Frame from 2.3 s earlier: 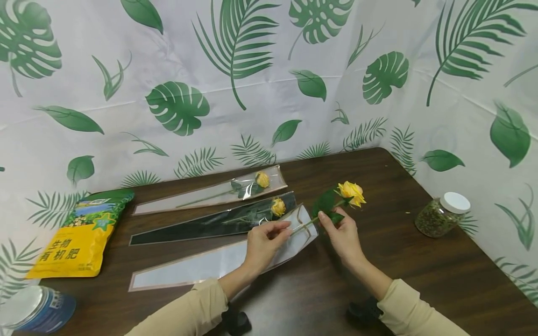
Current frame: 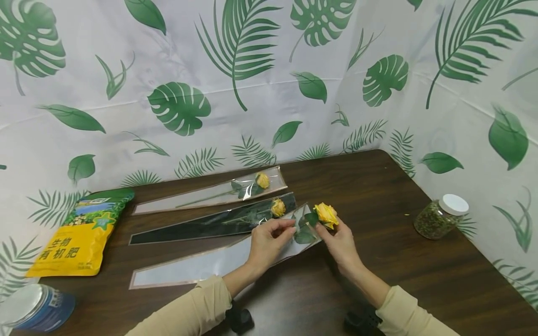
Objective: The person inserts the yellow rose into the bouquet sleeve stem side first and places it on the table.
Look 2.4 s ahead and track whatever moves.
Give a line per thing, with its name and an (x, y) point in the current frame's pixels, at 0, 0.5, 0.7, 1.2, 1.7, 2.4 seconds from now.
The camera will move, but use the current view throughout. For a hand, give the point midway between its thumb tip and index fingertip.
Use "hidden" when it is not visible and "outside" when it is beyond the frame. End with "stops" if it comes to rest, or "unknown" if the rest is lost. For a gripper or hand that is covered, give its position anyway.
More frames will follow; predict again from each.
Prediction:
yellow rose with stem: (303, 231) (295, 232) (295, 233) (292, 237) (288, 244) (278, 250)
left hand: (297, 226) (296, 225) (296, 225) (296, 225) (298, 224) (281, 245)
right hand: (322, 217) (323, 219) (323, 222) (320, 225) (317, 229) (313, 243)

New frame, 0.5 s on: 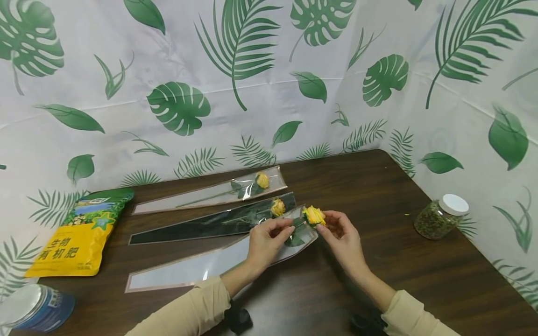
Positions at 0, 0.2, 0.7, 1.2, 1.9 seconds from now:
yellow rose with stem: (295, 232) (295, 233) (292, 238) (287, 244) (278, 250)
left hand: (296, 225) (295, 225) (296, 225) (298, 225) (281, 245)
right hand: (323, 219) (323, 222) (320, 226) (317, 229) (313, 243)

